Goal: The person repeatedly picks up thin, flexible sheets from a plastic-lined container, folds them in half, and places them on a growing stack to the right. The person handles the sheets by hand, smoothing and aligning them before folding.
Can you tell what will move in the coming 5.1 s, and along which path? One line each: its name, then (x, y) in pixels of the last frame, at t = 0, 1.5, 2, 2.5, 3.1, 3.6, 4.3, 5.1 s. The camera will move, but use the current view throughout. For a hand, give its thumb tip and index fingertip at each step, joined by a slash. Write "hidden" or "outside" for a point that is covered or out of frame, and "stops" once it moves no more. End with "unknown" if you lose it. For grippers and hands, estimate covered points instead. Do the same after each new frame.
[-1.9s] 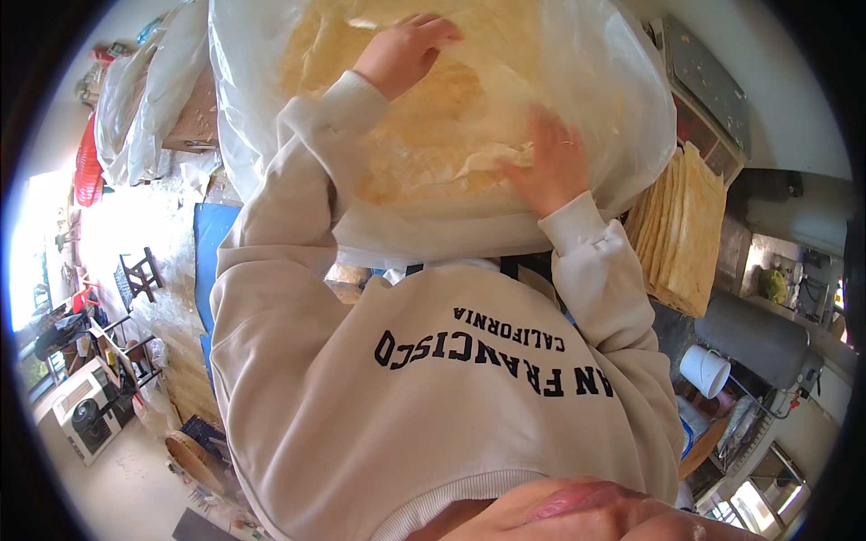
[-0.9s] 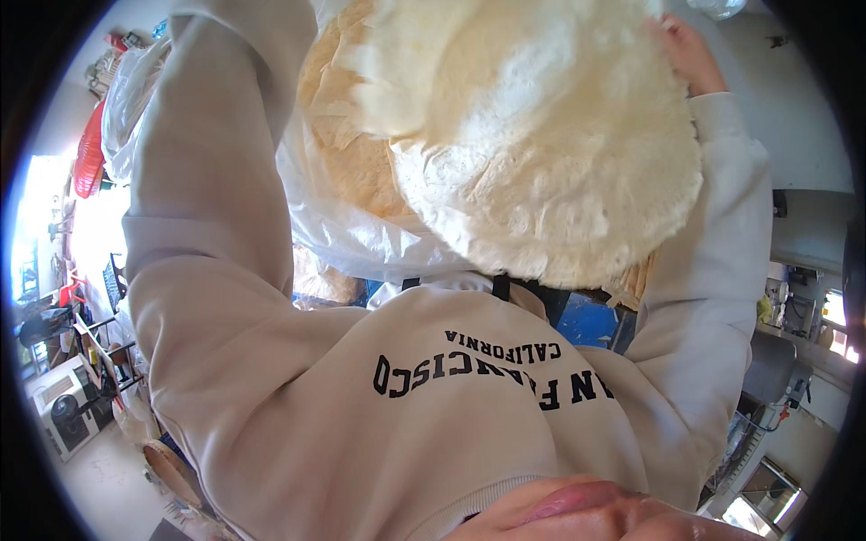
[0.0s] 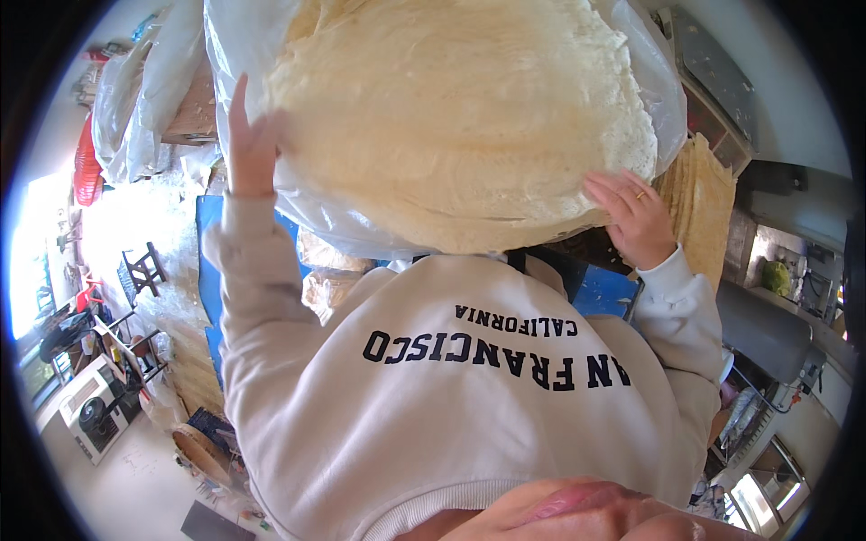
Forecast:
thin pale yellow flatbread sheet: (460, 115) (449, 70) (485, 25) outside (453, 113) (452, 89) (450, 97) (444, 97)
left hand: (278, 115)/(253, 84) (345, 99)/(337, 92) (333, 71)/(279, 49) outside (351, 219)/(364, 203) (331, 141)/(327, 141) (336, 139)/(319, 133) (384, 161)/(391, 126)
right hand: (616, 213)/(590, 182) (595, 99)/(609, 65) outside unknown

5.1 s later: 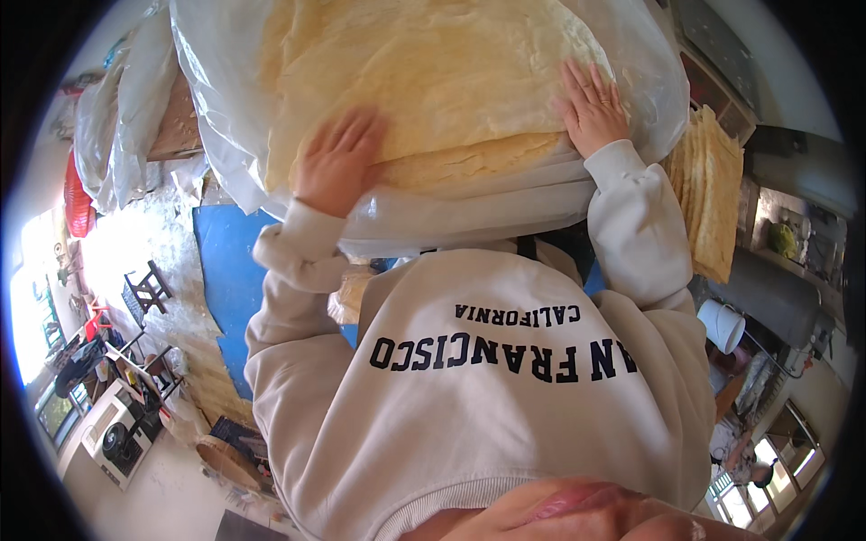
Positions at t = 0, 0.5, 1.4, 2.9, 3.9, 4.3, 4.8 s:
thin pale yellow flatbread sheet: (440, 81) (438, 96) (486, 76) (498, 60) (520, 68) (517, 70) (524, 88)
left hand: (383, 154)/(386, 117) (395, 80)/(390, 100) (458, 128)/(429, 68) outside/(408, 29) (468, 84)/(497, 86) (482, 98)/(481, 79) (450, 83)/(469, 78)
right hand: (551, 100)/(559, 63) (386, 202)/(365, 168) (484, 150)/(478, 116) (561, 108)/(532, 102) (552, 110)/(526, 103) (548, 124)/(526, 124) (542, 137)/(538, 117)

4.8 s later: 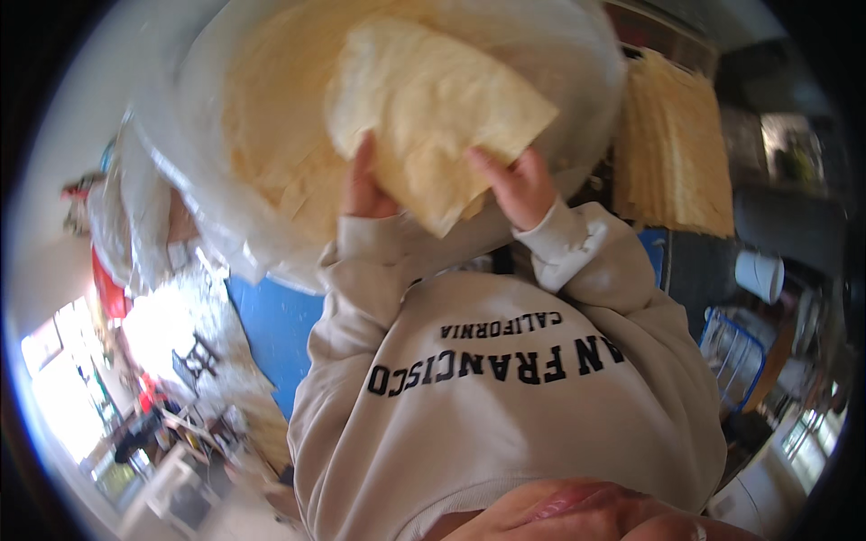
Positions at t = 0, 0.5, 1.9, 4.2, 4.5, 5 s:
thin pale yellow flatbread sheet: (433, 115) (755, 156) (580, 155) stops
thin pale yellow flatbread sheet: (284, 128) (284, 128) (358, 123) (316, 85) (287, 227) (335, 199)
left hand: (379, 131)/(400, 117) (698, 92)/(702, 81) (287, 164)/(249, 172) (209, 214)/(188, 208) (398, 257)/(406, 243) (319, 269)/(319, 237)
right hand: (469, 153)/(464, 134) (734, 210)/(737, 183) (492, 215)/(477, 209) unknown

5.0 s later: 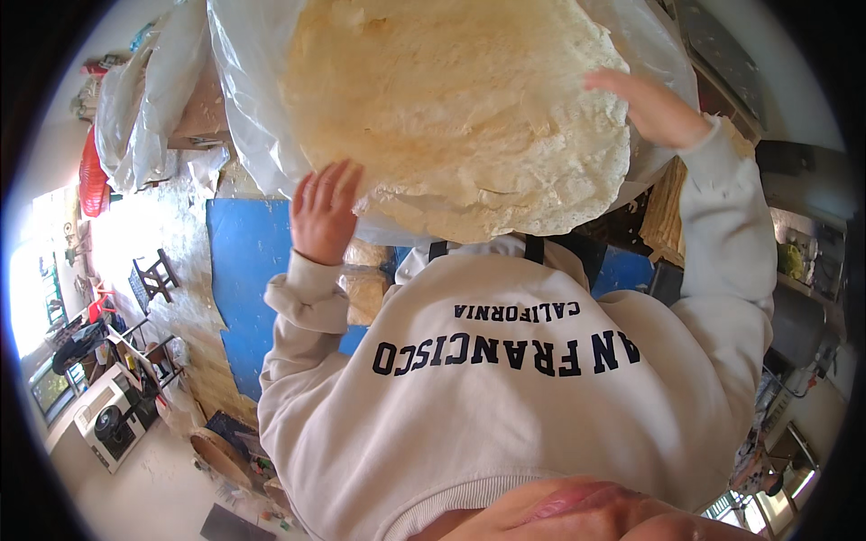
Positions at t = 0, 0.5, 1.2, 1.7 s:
thin pale yellow flatbread sheet: (457, 108) (468, 55) (455, 63) (462, 68)
left hand: (346, 197)/(364, 162) (317, 98)/(315, 98) (451, 129)/(458, 88) (420, 131)/(441, 101)
right hand: (625, 104)/(587, 83) (621, 71)/(617, 64) (603, 75)/(623, 57) (539, 119)/(534, 79)

